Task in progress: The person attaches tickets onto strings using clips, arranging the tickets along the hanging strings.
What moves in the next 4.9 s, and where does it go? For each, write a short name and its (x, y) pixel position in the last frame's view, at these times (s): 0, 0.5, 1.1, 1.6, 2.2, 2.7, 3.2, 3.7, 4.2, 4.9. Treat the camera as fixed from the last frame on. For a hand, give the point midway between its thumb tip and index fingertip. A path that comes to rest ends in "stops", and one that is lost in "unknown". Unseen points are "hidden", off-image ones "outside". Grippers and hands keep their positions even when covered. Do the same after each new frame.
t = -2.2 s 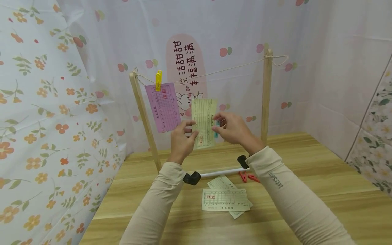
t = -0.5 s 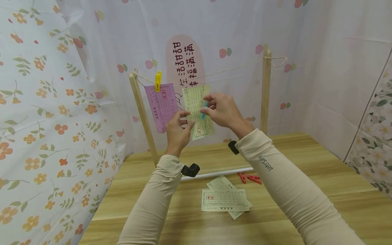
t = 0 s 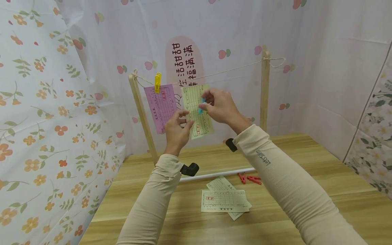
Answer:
light blue clip: (202, 106) (200, 97) (194, 89) (191, 82) (187, 79) (187, 79) (187, 81) stops
left hand: (193, 117) (192, 115) (191, 114) (189, 113) stops
right hand: (202, 102) (200, 92) (196, 81) (193, 74) (189, 69) (188, 69) (188, 72) (186, 71) stops

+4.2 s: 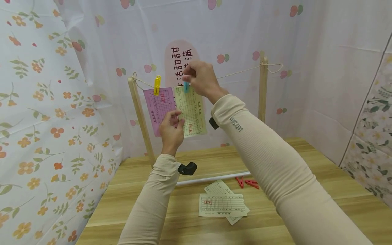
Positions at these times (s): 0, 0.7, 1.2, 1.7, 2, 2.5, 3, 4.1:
left hand: (185, 116) (185, 116) (186, 117) (187, 118) (188, 118) (186, 122) (186, 136) (212, 183)
right hand: (185, 76) (184, 76) (189, 75) (203, 77) (211, 85) (225, 98) (236, 118) (246, 167)

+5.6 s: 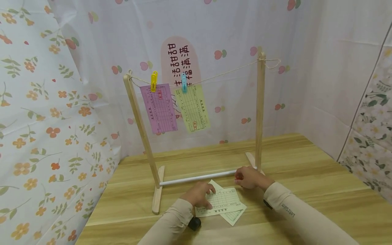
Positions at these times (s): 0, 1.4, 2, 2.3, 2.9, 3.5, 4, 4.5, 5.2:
pale yellow paper ticket: (219, 202) (218, 197) (216, 191) (217, 188) (217, 180) (219, 173) (222, 168) (222, 161) (223, 153)
red clip: (238, 180) (240, 180) (239, 178) (239, 175) (239, 172) (241, 169) (243, 165) (244, 164) (245, 160)
left hand: (215, 202) (209, 194) (209, 189) (210, 185) (211, 179) (213, 173) (215, 168) (215, 162) (216, 154)
right hand: (238, 181) (242, 184) (240, 180) (242, 178) (241, 174) (241, 172) (242, 168) (241, 165) (242, 158)

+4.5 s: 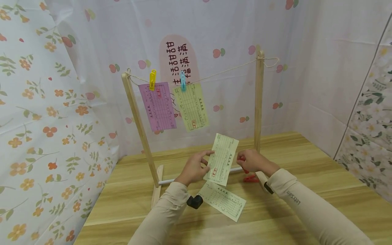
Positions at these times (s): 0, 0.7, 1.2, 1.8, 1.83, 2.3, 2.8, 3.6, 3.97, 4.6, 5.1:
pale yellow paper ticket: (222, 159) (223, 152) (224, 145) (222, 135) (223, 134) (222, 128) (221, 122) (222, 114) (221, 110) (219, 104) (218, 102)
red clip: (243, 162) (244, 158) (244, 153) (242, 144) (242, 142) (240, 136) (240, 129) (241, 119) (242, 114) (239, 108) (232, 99)
left hand: (214, 161) (215, 153) (216, 147) (214, 139) (214, 138) (214, 132) (214, 127) (214, 119) (214, 115) (212, 110) (213, 109)
right hand: (240, 163) (240, 156) (241, 150) (238, 140) (238, 139) (238, 131) (238, 124) (239, 113) (241, 109) (237, 101) (232, 93)

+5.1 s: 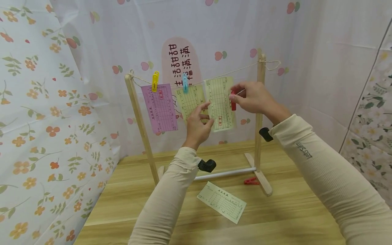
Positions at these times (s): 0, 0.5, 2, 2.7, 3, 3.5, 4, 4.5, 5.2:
red clip: (233, 101) (227, 89) (216, 74) (215, 77) stops
right hand: (233, 95) (229, 84) (220, 63) (216, 68) (216, 71) (217, 73) (216, 73) (218, 72) (227, 78)

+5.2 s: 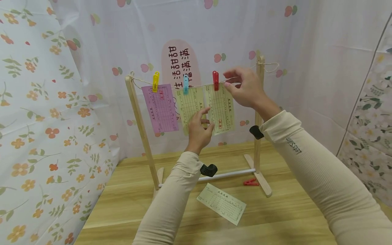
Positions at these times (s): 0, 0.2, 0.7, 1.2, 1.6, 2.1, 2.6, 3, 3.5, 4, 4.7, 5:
left hand: (214, 115) (214, 116) (208, 118) (208, 127) (210, 138) (215, 156) (220, 175) (222, 187) (224, 197) (223, 201) (218, 196) (218, 194)
right hand: (227, 79) (229, 82) (235, 91) (238, 100) (241, 110) (241, 128) (243, 146) (244, 161) (245, 176) (247, 184) (251, 188) (253, 189)

